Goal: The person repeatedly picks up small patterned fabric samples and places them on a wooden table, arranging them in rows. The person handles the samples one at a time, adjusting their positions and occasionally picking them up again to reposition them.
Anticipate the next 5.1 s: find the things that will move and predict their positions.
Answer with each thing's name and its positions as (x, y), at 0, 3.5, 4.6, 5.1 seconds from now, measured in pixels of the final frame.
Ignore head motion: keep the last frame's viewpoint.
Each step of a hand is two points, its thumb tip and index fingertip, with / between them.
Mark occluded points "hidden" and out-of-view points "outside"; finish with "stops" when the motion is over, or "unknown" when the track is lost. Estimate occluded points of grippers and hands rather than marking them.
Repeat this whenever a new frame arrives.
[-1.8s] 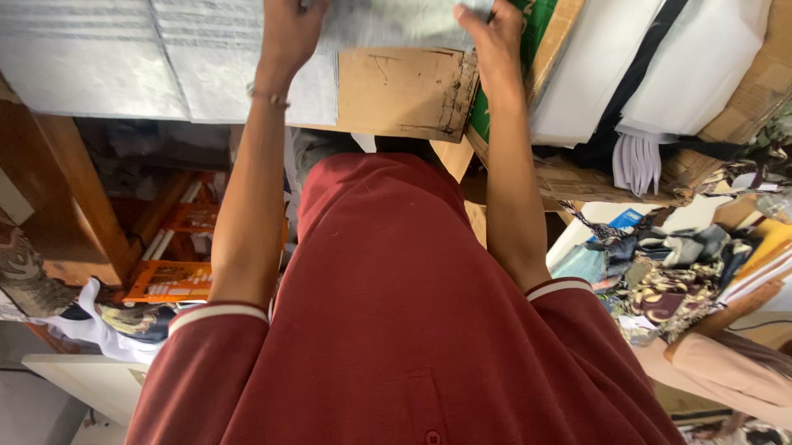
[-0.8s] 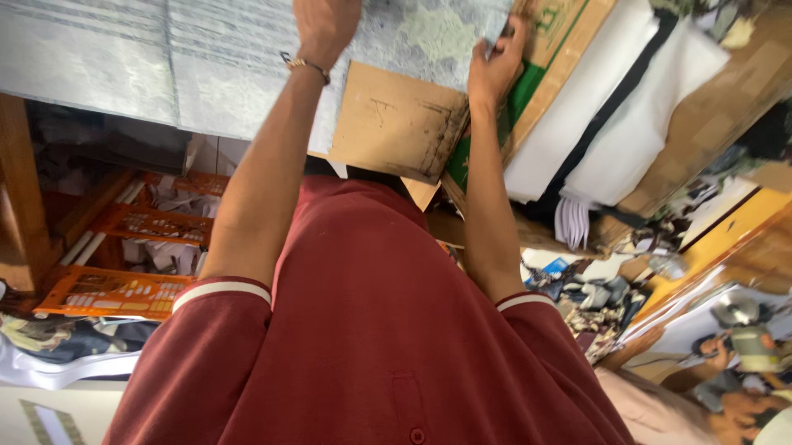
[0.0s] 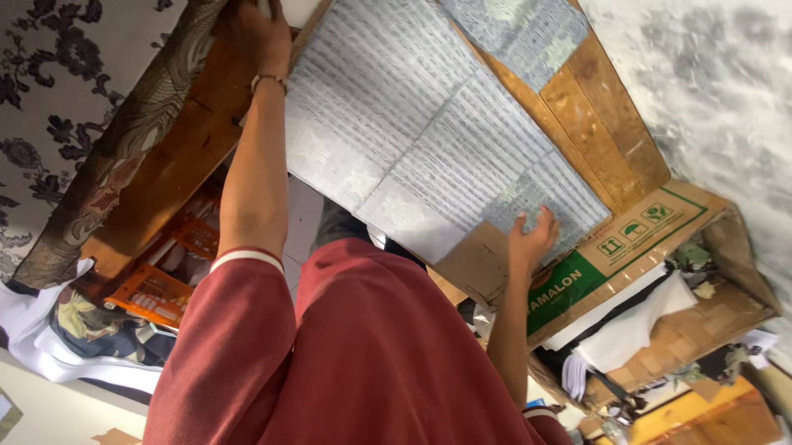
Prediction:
thin white interfacing sheet: hidden (548, 242) (566, 246) (566, 246)
left hand: outside (518, 201)/(510, 205) (374, 114)/(364, 106) (443, 74)/(433, 63)
right hand: (523, 217)/(542, 207) (589, 250)/(607, 250) unknown

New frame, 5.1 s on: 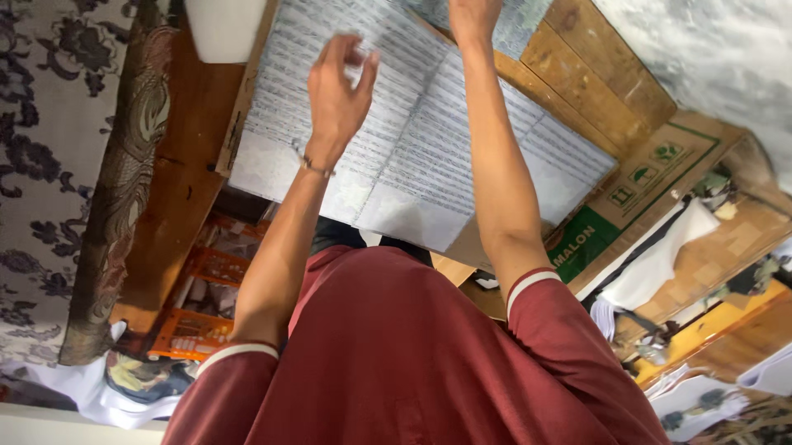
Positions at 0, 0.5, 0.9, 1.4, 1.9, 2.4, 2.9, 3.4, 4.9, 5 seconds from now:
blue-grey patterned fabric piece: hidden (521, 96) (541, 224) (508, 195) (516, 181) (520, 178) (528, 176) stops
thin white interfacing sheet: hidden hidden hidden hidden hidden hidden hidden (240, 12) (619, 290) (625, 293)
left hand: (378, 54)/(362, 42) (555, 142)/(560, 137) (624, 272)/(630, 267) (511, 187)/(501, 180) (515, 161)/(509, 161) (512, 160)/(509, 161) (471, 124)/(465, 124) outside (560, 288)/(586, 279) (573, 285)/(593, 278)

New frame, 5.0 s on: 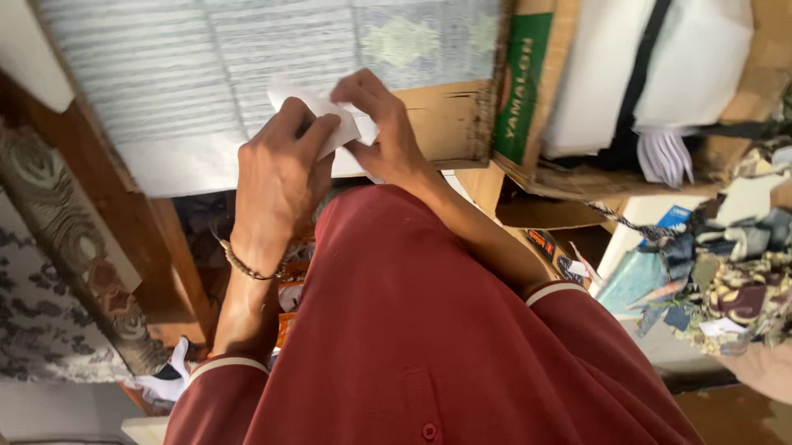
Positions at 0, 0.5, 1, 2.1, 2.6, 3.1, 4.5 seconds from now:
thin white interfacing sheet: (317, 111) (420, 99) (436, 52) (444, 45) (480, 72) stops
blue-grey patterned fabric piece: outside outside outside outside outside outside (271, 43)
left hand: (328, 145)/(334, 118) (381, 79)/(379, 79) (360, 44)/(358, 59) (355, 34)/(330, 26) (116, 112)/(91, 114) (89, 99)/(99, 112) (265, 73)/(269, 58)
right hand: (338, 133)/(334, 101) (482, 99)/(482, 93) (485, 40)/(486, 36) (498, 30)/(510, 13) (264, 5)/outside outside (301, 76)/(268, 30)

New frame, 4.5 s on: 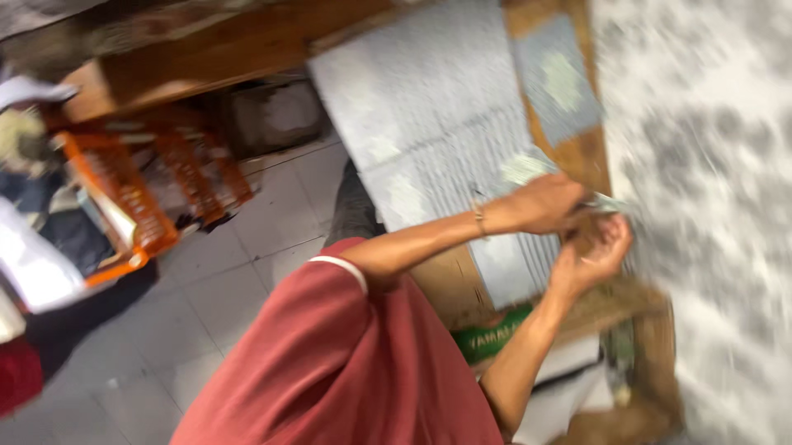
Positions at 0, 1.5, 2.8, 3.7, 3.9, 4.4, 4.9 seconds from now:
blue-grey patterned fabric piece: (563, 185) (496, 252) (520, 241) (521, 254) stops
thin white interfacing sheet: hidden hidden hidden outside outside outside (718, 183)
left hand: (586, 218)/(584, 210) (516, 229)/(524, 216) (543, 203)/(541, 195) outside outside outside (552, 190)/(570, 184)
right hand: (575, 228)/(609, 214) (539, 292)/(546, 287) (575, 277)/(596, 274) (522, 238)/(527, 238) (522, 240)/(523, 241) (576, 255)/(576, 256) (525, 193)/(555, 167)

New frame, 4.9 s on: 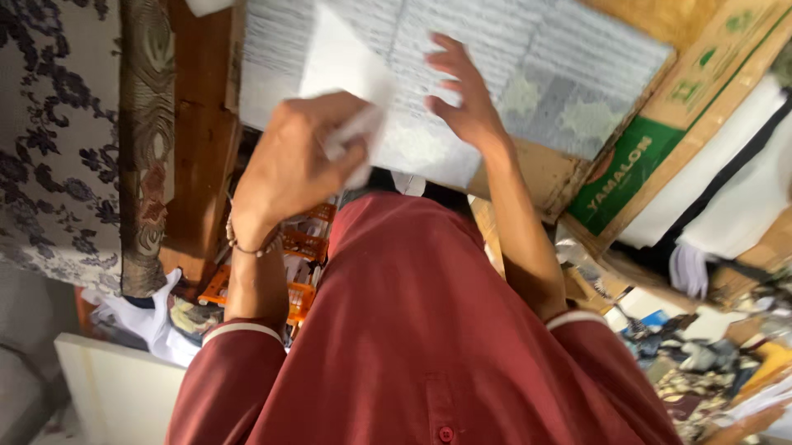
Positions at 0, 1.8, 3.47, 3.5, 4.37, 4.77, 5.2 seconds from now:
thin white interfacing sheet: (343, 77) (546, 133) (572, 150) stops
left hand: (359, 140)/(372, 116) (496, 103)/(491, 109) outside outside outside outside (717, 182)/(751, 156)
right hand: (424, 104)/(435, 43) (598, 133)/(652, 118) outside outside outside outside (754, 133)/(744, 123)

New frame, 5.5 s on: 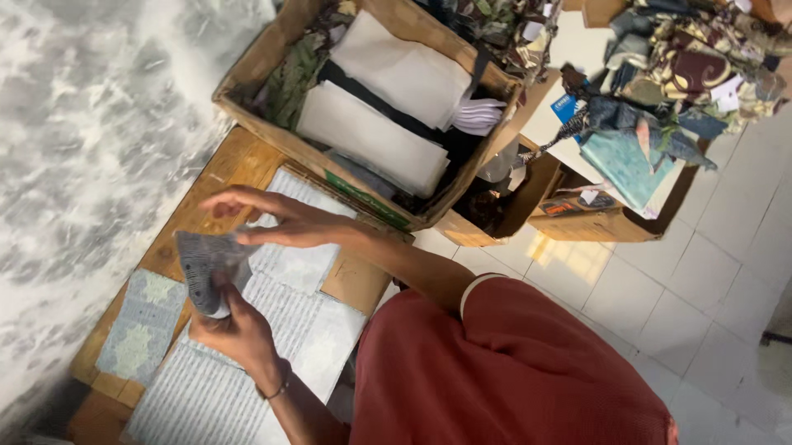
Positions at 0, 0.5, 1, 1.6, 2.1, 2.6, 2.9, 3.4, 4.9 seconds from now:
blue-grey patterned fabric piece: (213, 266) (259, 315) (339, 284) (334, 236) (325, 230) (323, 228) (320, 241) (334, 226) (334, 226)
left hand: (225, 271)/(230, 272) (228, 325)/(208, 335) (307, 325)/(301, 318) (294, 289)/(281, 292) (284, 293)/(273, 296) (293, 282)/(278, 285) (309, 286)/(289, 286) outside outside
right hand: (242, 254)/(211, 222) (342, 291)/(321, 277) (339, 249)/(333, 245) (337, 205)/(331, 199) (330, 207)/(318, 197) (312, 224)/(293, 210) (291, 272)/(285, 266) (217, 359)/(200, 359) (190, 429)/(183, 414)

